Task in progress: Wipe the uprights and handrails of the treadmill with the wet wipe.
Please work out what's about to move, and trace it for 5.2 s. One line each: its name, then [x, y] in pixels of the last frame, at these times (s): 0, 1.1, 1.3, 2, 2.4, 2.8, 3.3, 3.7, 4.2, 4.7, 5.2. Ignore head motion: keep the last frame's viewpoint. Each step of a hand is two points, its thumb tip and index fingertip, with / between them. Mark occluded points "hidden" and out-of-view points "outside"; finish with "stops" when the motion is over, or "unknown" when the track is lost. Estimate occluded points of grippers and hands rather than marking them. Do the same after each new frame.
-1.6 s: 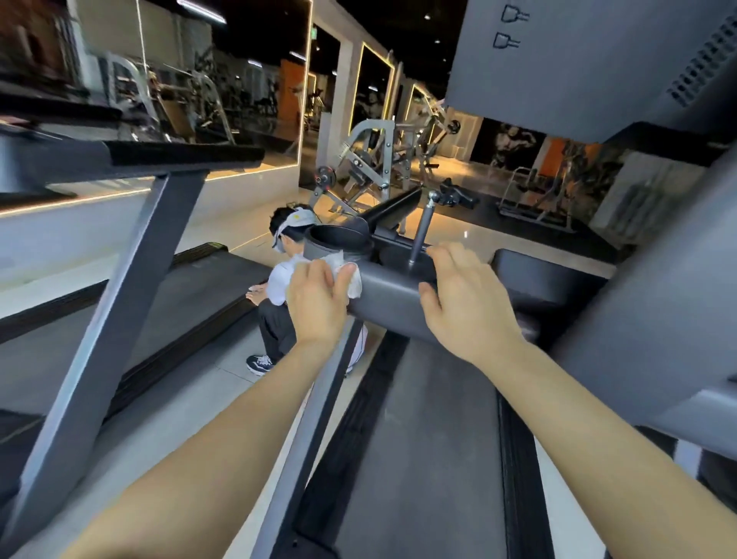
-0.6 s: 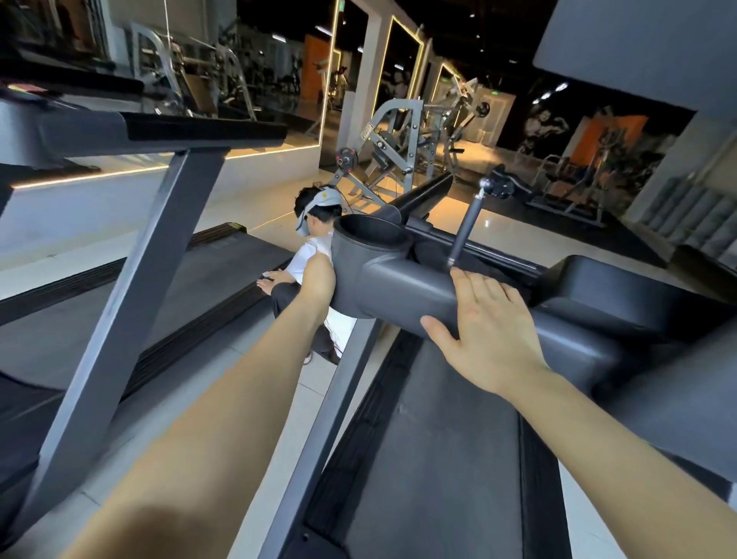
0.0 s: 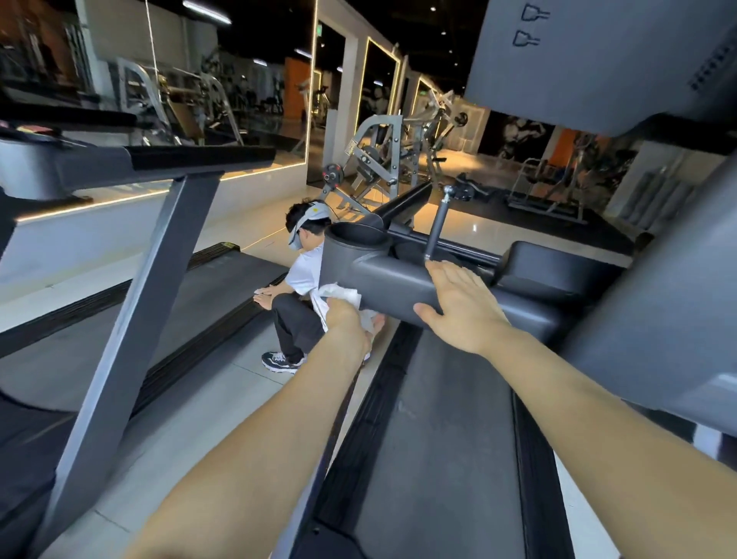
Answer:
white wet wipe: [339, 300] [569, 394] [637, 412] [612, 395] [674, 387] [624, 381] [594, 356] [555, 349] [723, 189] [672, 340] [669, 390]
left hand: [340, 290]/[355, 288] [556, 344]/[573, 334] [558, 342]/[571, 335] [568, 355]/[577, 331] [573, 353]/[583, 336] [564, 344]/[575, 334] [556, 322]/[570, 337] [569, 266]/[590, 284] [588, 237]/[611, 262] [628, 265]/[640, 267] [625, 273]/[640, 267]
right hand: [417, 301]/[428, 258] [575, 408]/[578, 398] [626, 426]/[641, 412] [605, 400]/[610, 391] [670, 388]/[655, 381] [621, 383]/[633, 375] [607, 354]/[597, 343] [592, 354]/[590, 323] outside [683, 346]/[669, 328] [678, 389]/[673, 398]

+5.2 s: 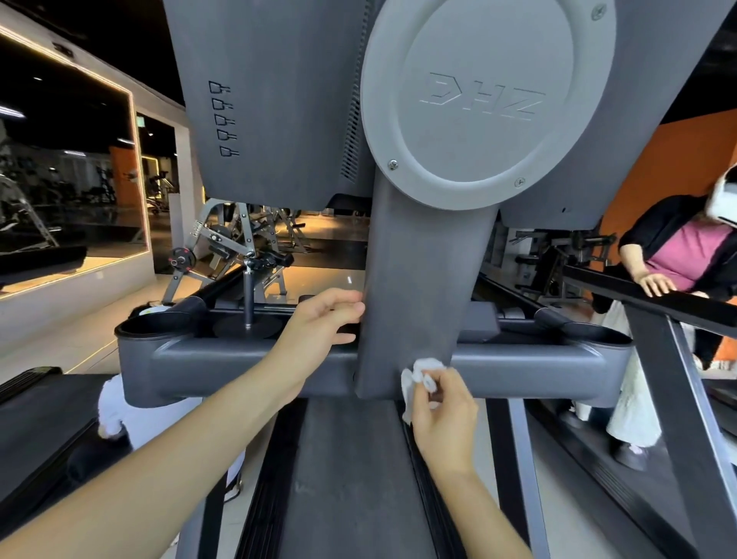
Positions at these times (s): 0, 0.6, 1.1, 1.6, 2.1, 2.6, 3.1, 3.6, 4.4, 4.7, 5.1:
white wet wipe: [419, 382] [450, 358] [440, 257] [360, 184] [351, 150] [534, 93] [497, 122] [539, 76] [429, 186] outside [405, 21]
left hand: [357, 305]/[367, 297] [359, 306]/[366, 299] [373, 272]/[379, 255] [357, 211]/[367, 203] [345, 152]/[351, 152] [356, 122]/[364, 72] [361, 144]/[364, 61] [363, 148]/[366, 62] [355, 147]/[367, 69] [347, 157]/[366, 70] [330, 161]/[365, 68]
right hand: [427, 379]/[419, 387] [448, 352]/[450, 358] [453, 251]/[447, 231] [368, 224]/[356, 178] [462, 210]/[457, 200] [543, 80]/[565, 67] [522, 127]/[515, 123] [552, 77]/[550, 72] [456, 186]/[449, 189] outside outside/[436, 38]

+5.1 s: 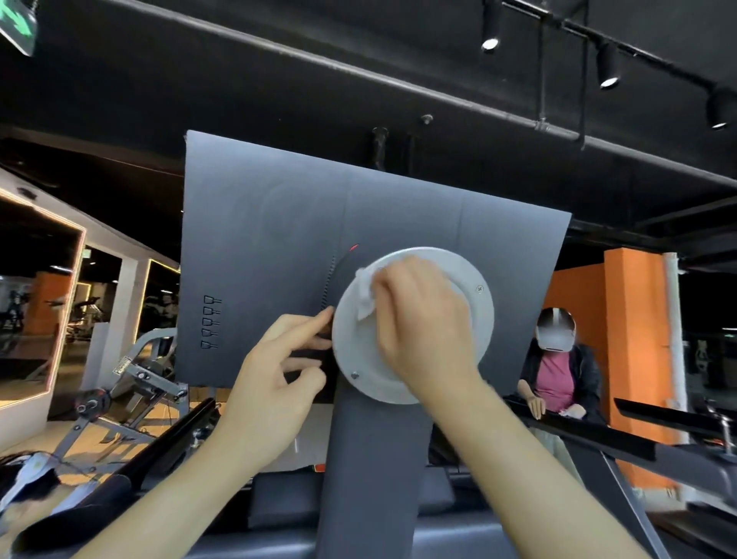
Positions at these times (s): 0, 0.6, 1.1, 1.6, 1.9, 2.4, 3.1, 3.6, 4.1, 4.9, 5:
white wet wipe: [366, 289] [400, 379] [384, 243] [369, 223] [379, 235] [423, 240] [380, 277] [368, 270] [339, 328] [462, 262] [470, 264]
left hand: [309, 373]/[338, 309] [310, 373]/[342, 311] [315, 299]/[321, 266] [321, 225]/[329, 220] [315, 237]/[330, 239] [393, 229]/[391, 261] [367, 257]/[384, 268] [376, 246]/[375, 262] [348, 306]/[324, 288] [512, 309]/[445, 277] [519, 318]/[450, 286]
right hand: [397, 282]/[387, 299] [412, 383]/[408, 387] [408, 241]/[391, 224] [417, 196]/[409, 194] [419, 201]/[407, 203] [456, 227]/[438, 228] [468, 244]/[440, 249] [461, 255]/[444, 243] [456, 254]/[445, 237] [552, 291]/[516, 288] [539, 286]/[506, 276]

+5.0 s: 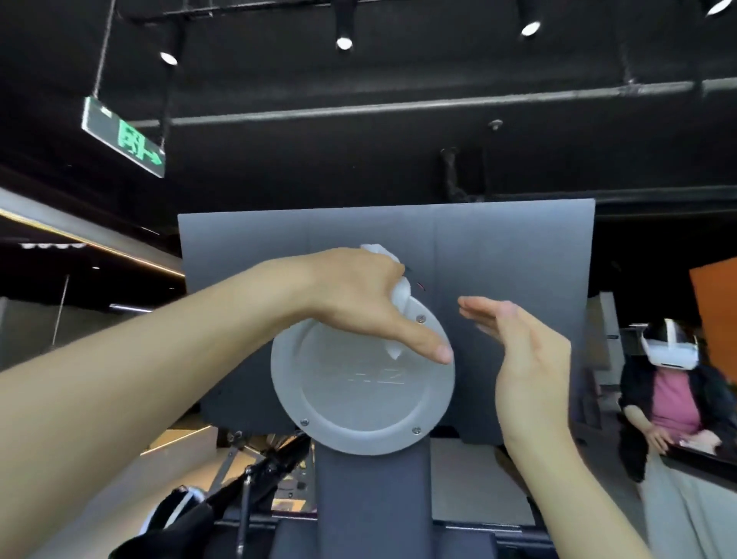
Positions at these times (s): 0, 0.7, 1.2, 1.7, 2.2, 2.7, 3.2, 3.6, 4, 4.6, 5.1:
white wet wipe: [398, 294] [397, 305] [398, 300] [429, 352] [422, 375] [312, 301] [210, 327] [209, 229] [180, 241] [188, 311] [186, 353]
left hand: [455, 353]/[391, 320] [391, 258]/[383, 275] [379, 295]/[371, 260] [371, 308]/[372, 260] [366, 309]/[373, 259] [280, 298]/[303, 292] [178, 305]/[192, 303] [186, 297]/[196, 282] [184, 308]/[198, 292] [177, 332]/[184, 311] [169, 346]/[193, 320]
right hand: [508, 307]/[469, 299] [415, 278]/[394, 289] [414, 280]/[393, 290] [453, 347]/[450, 325] [440, 367]/[441, 345] [327, 277]/[320, 291] [208, 300]/[221, 315] [221, 202]/[209, 205] [218, 274]/[200, 262] [212, 349]/[194, 333] [211, 385]/[193, 371]

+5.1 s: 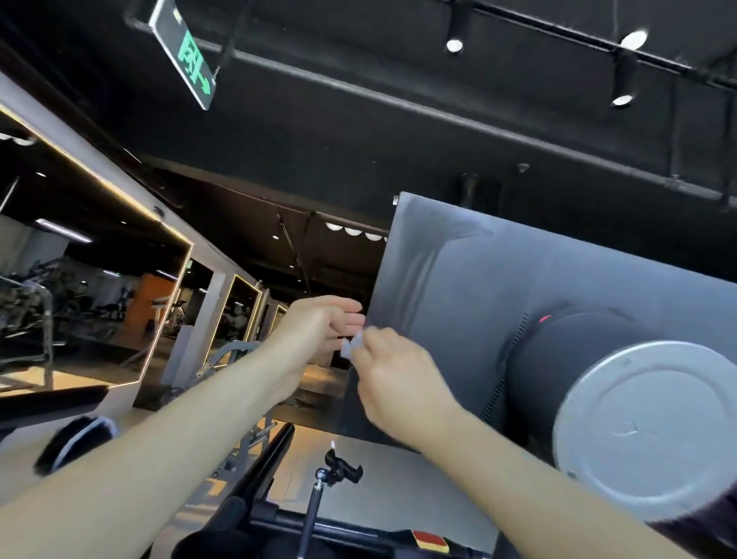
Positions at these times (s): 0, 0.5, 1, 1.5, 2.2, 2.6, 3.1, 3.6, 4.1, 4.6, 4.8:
white wet wipe: [351, 345] [356, 346] [390, 324] [408, 331] [419, 290] [425, 241] [403, 249] [423, 283] [423, 356] [418, 358] [407, 431]
left hand: [341, 333]/[360, 309] [330, 372]/[356, 350] [334, 377]/[352, 350] [333, 384]/[350, 351] [337, 377]/[356, 356] [370, 316]/[371, 282] [381, 302]/[374, 263] [378, 303]/[374, 266] [380, 305]/[373, 266] [361, 369]/[361, 317] [361, 382]/[360, 327]
right hand: [376, 389]/[364, 369] [374, 369]/[369, 357] [417, 340]/[409, 327] [447, 335]/[437, 328] [443, 286]/[444, 276] [437, 243]/[441, 222] [417, 249]/[415, 242] [457, 278]/[448, 277] [452, 360]/[445, 342] [437, 383]/[435, 362] [426, 461]/[428, 440]

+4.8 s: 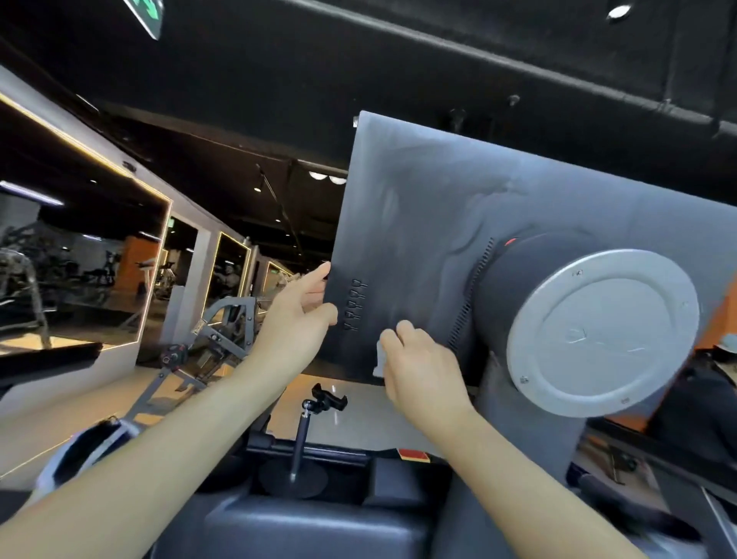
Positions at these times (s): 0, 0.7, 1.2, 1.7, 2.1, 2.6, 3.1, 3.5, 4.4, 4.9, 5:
white wet wipe: [380, 358] [434, 254] [494, 201] [543, 216] [472, 178] [539, 173] [643, 221] [544, 221] outside outside outside
left hand: [330, 314]/[328, 262] [329, 311]/[327, 264] [362, 233]/[361, 179] [421, 176]/[433, 134] [429, 174]/[437, 132] [437, 178]/[443, 131] [437, 178]/[442, 132] [439, 176]/[441, 132] [624, 201]/[610, 157] [628, 209]/[607, 175] [639, 213]/[601, 189]
right hand: [399, 384]/[398, 364] [442, 254]/[448, 242] [521, 194]/[517, 186] [568, 197]/[566, 204] [502, 160]/[492, 160] [563, 151]/[555, 162] [655, 208]/[642, 214] [543, 222]/[564, 230] outside outside outside

